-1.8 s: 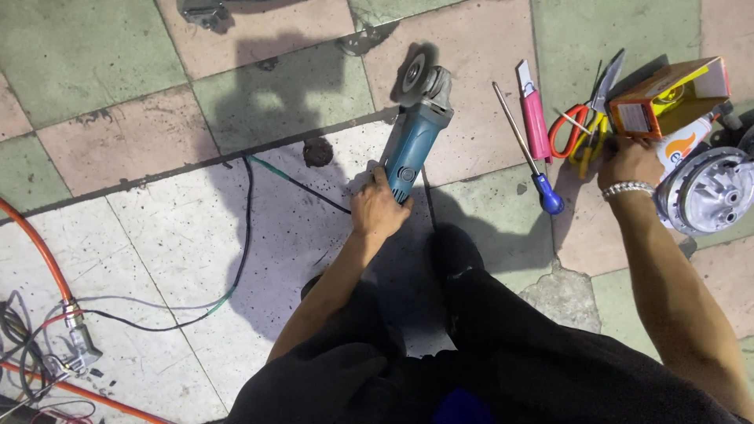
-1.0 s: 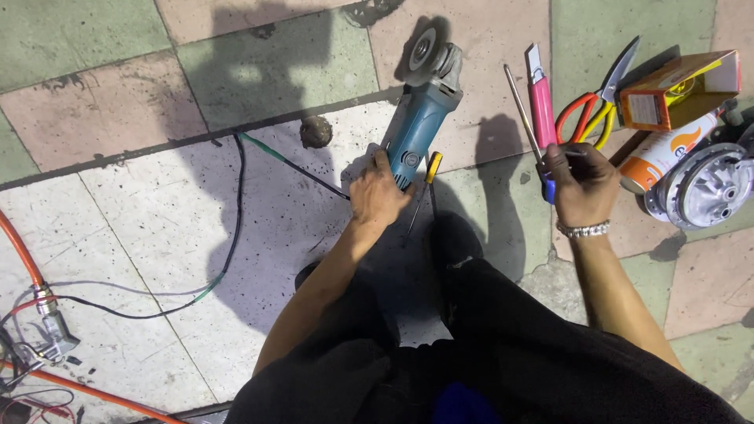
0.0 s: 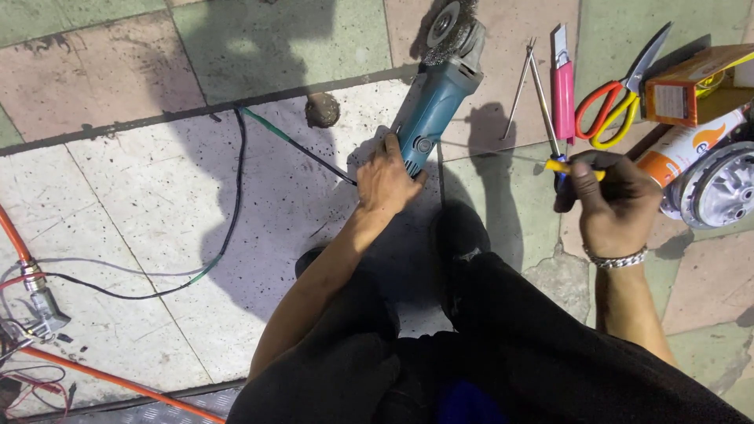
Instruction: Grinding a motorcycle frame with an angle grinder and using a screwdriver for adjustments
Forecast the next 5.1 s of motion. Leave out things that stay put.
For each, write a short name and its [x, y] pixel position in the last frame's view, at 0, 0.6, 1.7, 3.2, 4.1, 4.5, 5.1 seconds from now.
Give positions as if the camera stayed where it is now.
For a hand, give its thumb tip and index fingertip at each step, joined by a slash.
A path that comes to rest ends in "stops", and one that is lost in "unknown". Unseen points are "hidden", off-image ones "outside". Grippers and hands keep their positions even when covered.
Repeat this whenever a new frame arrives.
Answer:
yellow-handled screwdriver: [540, 163] [515, 174] [471, 159] hidden [461, 169] [472, 181] [469, 175]
left hand: [433, 163]/[389, 134] [435, 161]/[390, 135] [418, 156]/[395, 135] [427, 169]/[387, 135] [424, 160]/[415, 137] stops
right hand: [572, 163]/[571, 167] [542, 180]/[553, 177] [509, 169]/[504, 160] [511, 176]/[491, 174] [457, 213]/[461, 162] [463, 202]/[493, 165] [458, 200]/[498, 154]

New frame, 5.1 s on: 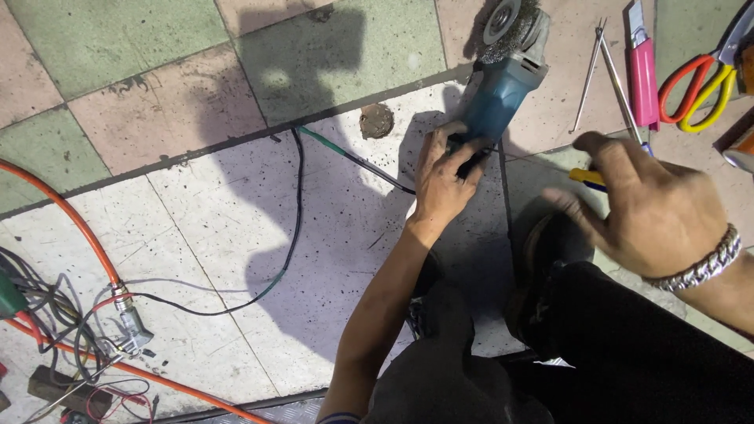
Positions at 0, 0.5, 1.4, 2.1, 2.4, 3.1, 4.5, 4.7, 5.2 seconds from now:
yellow-handled screwdriver: [565, 172] [585, 164] [585, 170] [565, 185] [576, 176] [596, 196] [582, 174] [579, 174] [589, 173]
left hand: [486, 159]/[485, 141] [489, 157]/[486, 141] [465, 151]/[453, 136] [473, 159]/[458, 139] [473, 159]/[458, 139] [480, 196]/[485, 188] [470, 179]/[452, 151] stops
right hand: [547, 201]/[591, 146] [595, 167]/[617, 155] [589, 182]/[608, 156] [579, 207]/[572, 180] [589, 195]/[595, 167] [616, 207]/[609, 190] [596, 194]/[601, 169] [591, 193]/[590, 169] [601, 186]/[605, 167]

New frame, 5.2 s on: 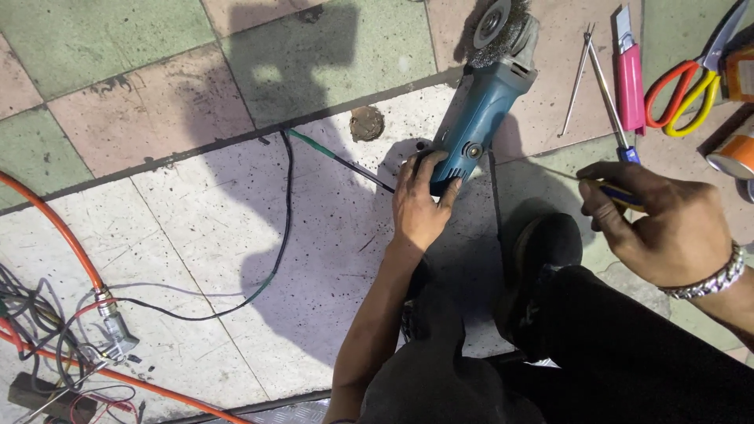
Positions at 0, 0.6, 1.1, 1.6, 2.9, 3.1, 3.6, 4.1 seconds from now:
yellow-handled screwdriver: [575, 178] [553, 188] [530, 195] [568, 162] [601, 153] [594, 153] [542, 214] [541, 199]
right hand: [587, 191]/[590, 172] [563, 209]/[559, 184] [566, 223]/[546, 204] [582, 182]/[582, 162] [622, 131]/[616, 155] [612, 140]/[606, 156] [546, 236]/[547, 229] [554, 210]/[553, 210]

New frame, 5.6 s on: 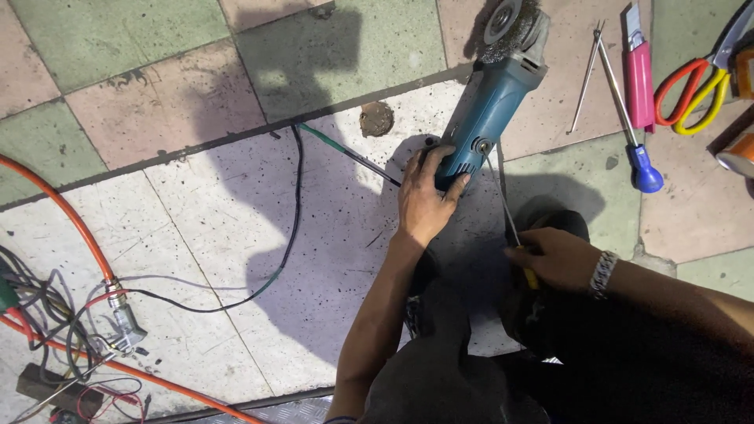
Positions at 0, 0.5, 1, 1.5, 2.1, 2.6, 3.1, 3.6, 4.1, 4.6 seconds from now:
yellow-handled screwdriver: [516, 239] [544, 180] [537, 209] [544, 212] [533, 219] [516, 202] [524, 211] [533, 219] stops
small carbon brush with spring: [483, 146] [483, 146] [483, 146] [483, 146] [483, 146] [483, 146] [483, 146] [482, 145] [500, 145] [578, 209]
left hand: [467, 176]/[452, 146] [465, 177]/[448, 149] [464, 178]/[449, 150] [466, 177]/[449, 150] [475, 152]/[479, 143] [486, 147]/[487, 142] [485, 150]/[489, 130] [478, 159]/[483, 133] [482, 159]/[485, 135] [582, 218]/[580, 193]
right hand: [504, 255]/[507, 249] [552, 199]/[548, 229] [529, 214]/[543, 246] [543, 220]/[543, 247] [528, 232]/[535, 230] [532, 224]/[532, 210] [496, 171]/[505, 177] [484, 148]/[509, 178] [508, 145]/[521, 187] [569, 203]/[585, 239]

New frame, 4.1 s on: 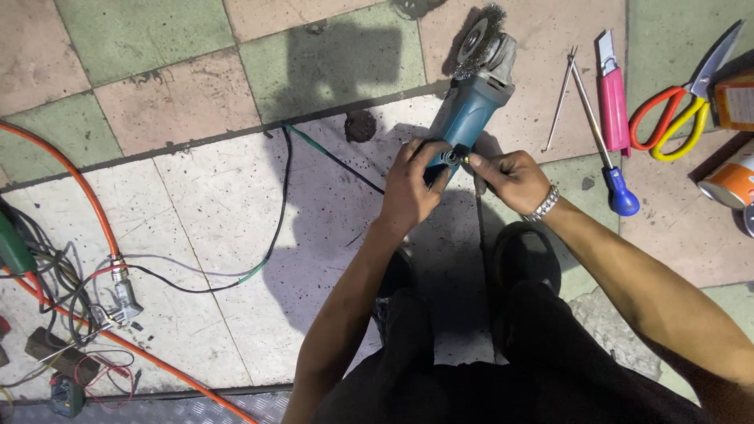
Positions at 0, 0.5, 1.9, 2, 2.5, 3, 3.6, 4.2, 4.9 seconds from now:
small carbon brush with spring: [463, 157] [507, 214] [482, 245] [480, 245] [480, 250] [504, 221] [482, 190] [463, 164] [455, 154]
left hand: [448, 169]/[449, 146] [505, 221]/[503, 198] [490, 256]/[479, 247] [487, 261]/[474, 249] [488, 271]/[476, 257] [436, 183]/[433, 180] [434, 143]/[427, 145] [427, 175]/[424, 175] [427, 189]/[424, 191]
right hand: [471, 157]/[484, 198] [509, 210]/[526, 247] [483, 248]/[480, 242] [482, 249]/[479, 247] [481, 253]/[477, 252] [502, 220]/[498, 214] [508, 200]/[506, 193] [467, 165]/[465, 157] [454, 158]/[461, 150]

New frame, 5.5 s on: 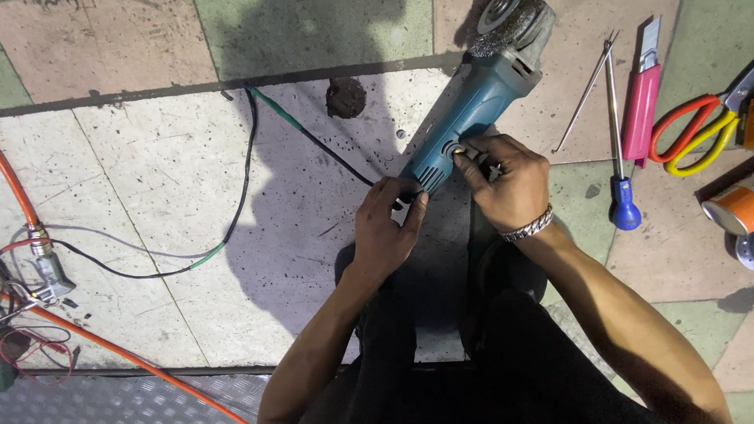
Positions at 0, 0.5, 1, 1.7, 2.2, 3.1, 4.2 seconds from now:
left hand: [423, 194]/[417, 192] [421, 195]/[418, 193] [421, 196]/[418, 195] [422, 195]/[419, 194] [426, 193]/[423, 194] [509, 269]/[509, 256] [481, 249]/[482, 235]
right hand: [453, 155]/[465, 149] [456, 183]/[457, 160] [464, 201]/[465, 170] [461, 222]/[466, 187] [471, 222]/[474, 188] [475, 180]/[473, 180] [467, 180]/[462, 185]

